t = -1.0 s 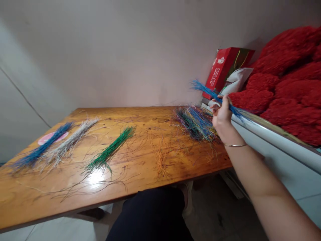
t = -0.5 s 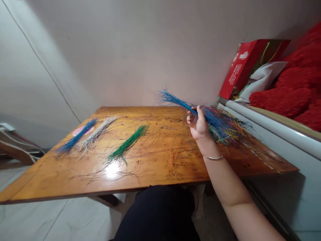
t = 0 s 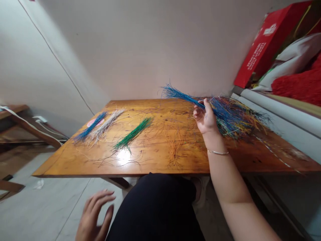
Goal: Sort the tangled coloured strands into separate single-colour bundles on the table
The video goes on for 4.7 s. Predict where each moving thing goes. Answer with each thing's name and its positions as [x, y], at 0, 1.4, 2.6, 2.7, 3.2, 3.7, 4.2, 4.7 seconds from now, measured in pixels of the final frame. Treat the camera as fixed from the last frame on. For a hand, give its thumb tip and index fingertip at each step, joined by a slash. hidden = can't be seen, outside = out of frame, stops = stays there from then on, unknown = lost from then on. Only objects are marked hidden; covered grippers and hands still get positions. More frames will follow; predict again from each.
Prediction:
bundle of blue strands: [199, 104] [211, 102] [205, 104] [204, 105] [199, 106] [194, 108] stops
left hand: [118, 199]/[121, 193] [189, 150]/[185, 149] [101, 125]/[99, 127] [84, 120]/[82, 121] [85, 131]/[80, 133] [158, 111]/[155, 113] [171, 114]/[168, 116] [143, 119]/[140, 121]
right hand: [206, 96]/[200, 103] [220, 96]/[211, 100] [212, 97]/[207, 103] [210, 97]/[204, 104] [205, 99]/[200, 105] [200, 101]/[194, 107] stops

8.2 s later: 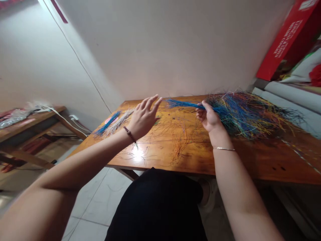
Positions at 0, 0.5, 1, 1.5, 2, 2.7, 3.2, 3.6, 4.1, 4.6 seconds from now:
bundle of blue strands: [198, 106] [194, 108] [196, 108] [193, 109] [190, 111] [186, 114] [118, 106] [96, 108] [108, 122] [106, 123]
left hand: [158, 117]/[163, 100] [155, 110]/[164, 95] [159, 120]/[159, 120] [143, 96]/[146, 98] [182, 107]/[182, 108] [182, 117]/[178, 116] [122, 105]/[122, 111] [102, 103]/[99, 111] [117, 117]/[110, 120] [104, 117]/[102, 116]
right hand: [202, 100]/[199, 105] [198, 101]/[195, 107] [198, 101]/[195, 108] [197, 102]/[194, 108] [191, 105]/[189, 111] [189, 108]/[186, 114] [186, 111]/[185, 111] [188, 109]/[186, 110] stops

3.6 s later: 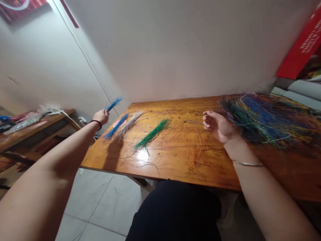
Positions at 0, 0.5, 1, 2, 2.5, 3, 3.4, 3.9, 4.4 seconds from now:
bundle of blue strands: [106, 111] [117, 125] [115, 127] stops
left hand: [111, 106]/[109, 114] [125, 120]/[119, 123] [113, 121]/[111, 119] [144, 158]/[137, 146] [142, 159]/[136, 148] [177, 189]/[192, 196] [178, 192]/[192, 205] [182, 196]/[194, 211] [184, 198]/[197, 215]
right hand: [207, 113]/[205, 114] [205, 115]/[204, 117] [205, 113]/[205, 115] [211, 239]/outside outside outside outside outside outside

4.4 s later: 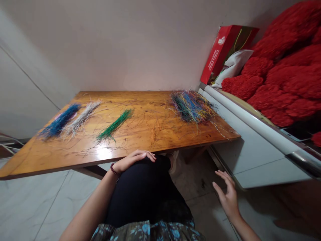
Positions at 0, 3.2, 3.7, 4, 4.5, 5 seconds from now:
single thin blue strand: hidden hidden hidden [196, 161] [159, 183] [152, 187]
right hand: [215, 183]/[216, 173] [199, 115]/[201, 115] [211, 142]/[211, 141] [201, 166]/[200, 166] [174, 190]/[173, 192] [170, 202]/[170, 204]

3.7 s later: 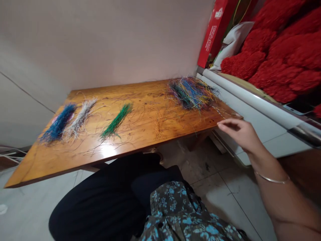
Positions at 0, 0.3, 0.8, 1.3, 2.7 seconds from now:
single thin blue strand: hidden [203, 146] [170, 170] [164, 175] [139, 172]
right hand: [218, 125]/[217, 124] [209, 149]/[207, 150] [185, 175]/[184, 176] [182, 186]/[182, 188] [173, 189]/[174, 192]

